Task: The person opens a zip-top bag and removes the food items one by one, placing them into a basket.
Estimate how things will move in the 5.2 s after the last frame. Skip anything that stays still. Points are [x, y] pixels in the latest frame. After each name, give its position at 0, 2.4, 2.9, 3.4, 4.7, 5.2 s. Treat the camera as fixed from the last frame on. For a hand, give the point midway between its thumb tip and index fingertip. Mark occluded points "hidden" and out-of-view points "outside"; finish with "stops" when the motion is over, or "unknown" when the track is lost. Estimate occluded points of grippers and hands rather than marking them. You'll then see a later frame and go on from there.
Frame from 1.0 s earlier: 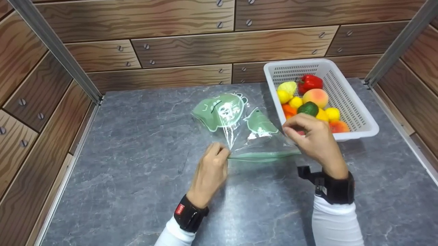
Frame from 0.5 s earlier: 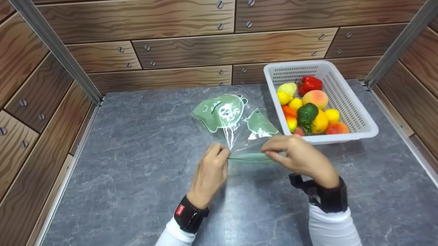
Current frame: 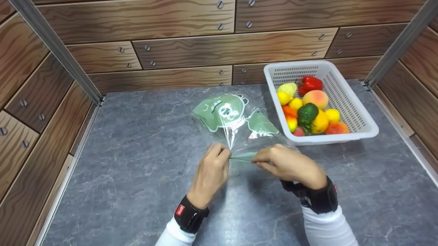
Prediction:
clear zip-top bag with green cartoon print: [243, 128] [236, 136] [234, 139] [251, 138] stops
yellow lemon: hidden [222, 140] [222, 140] hidden [238, 142] [241, 146]
left hand: [235, 159] [255, 172] [251, 172] [241, 169] [237, 168] [234, 163]

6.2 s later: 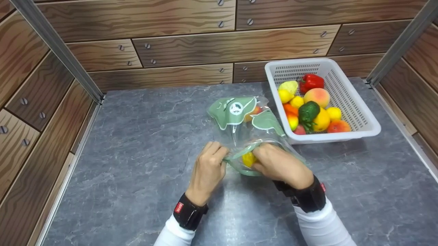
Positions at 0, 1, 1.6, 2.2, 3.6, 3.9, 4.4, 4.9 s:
yellow lemon: [250, 159] [261, 157] [275, 147] [307, 112] [335, 112] [329, 126] [331, 121] [331, 121]
right hand: [262, 166] [267, 158] [282, 148] [313, 117] [341, 114] [340, 115] [321, 115] [296, 132]

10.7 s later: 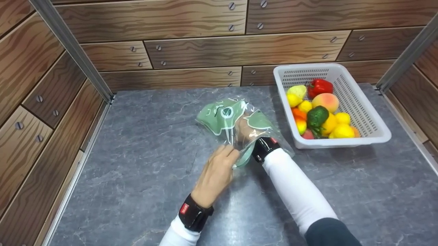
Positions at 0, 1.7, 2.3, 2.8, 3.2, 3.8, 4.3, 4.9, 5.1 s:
clear zip-top bag with green cartoon print: [241, 128] [253, 133] [253, 132] [253, 131] [252, 130] [248, 129] [243, 129] stops
yellow-red mango: hidden hidden hidden [249, 150] [253, 150] [260, 151] [266, 152] [272, 149] [274, 146]
left hand: [240, 162] [233, 159] stops

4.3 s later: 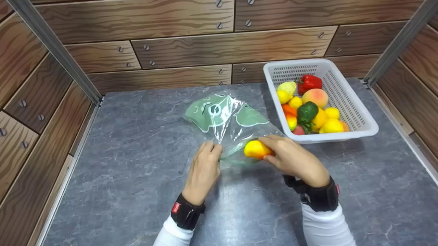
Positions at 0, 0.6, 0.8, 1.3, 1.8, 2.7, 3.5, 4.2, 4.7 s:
yellow-red mango: [258, 149] [263, 146] [265, 143] [271, 133] [279, 121] [292, 105] [297, 98] [289, 99] [289, 104]
right hand: [265, 150] [270, 147] [272, 144] [278, 135] [286, 125] [299, 110] [303, 103] [297, 108] [296, 107]

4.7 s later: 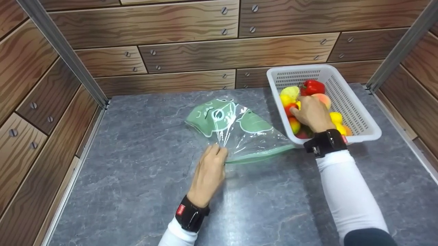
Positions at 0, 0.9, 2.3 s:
clear zip-top bag with green cartoon print: [239, 131] [238, 129] [231, 126]
left hand: [229, 162] [224, 162] [212, 159]
right hand: [299, 111] [285, 111] [256, 151]

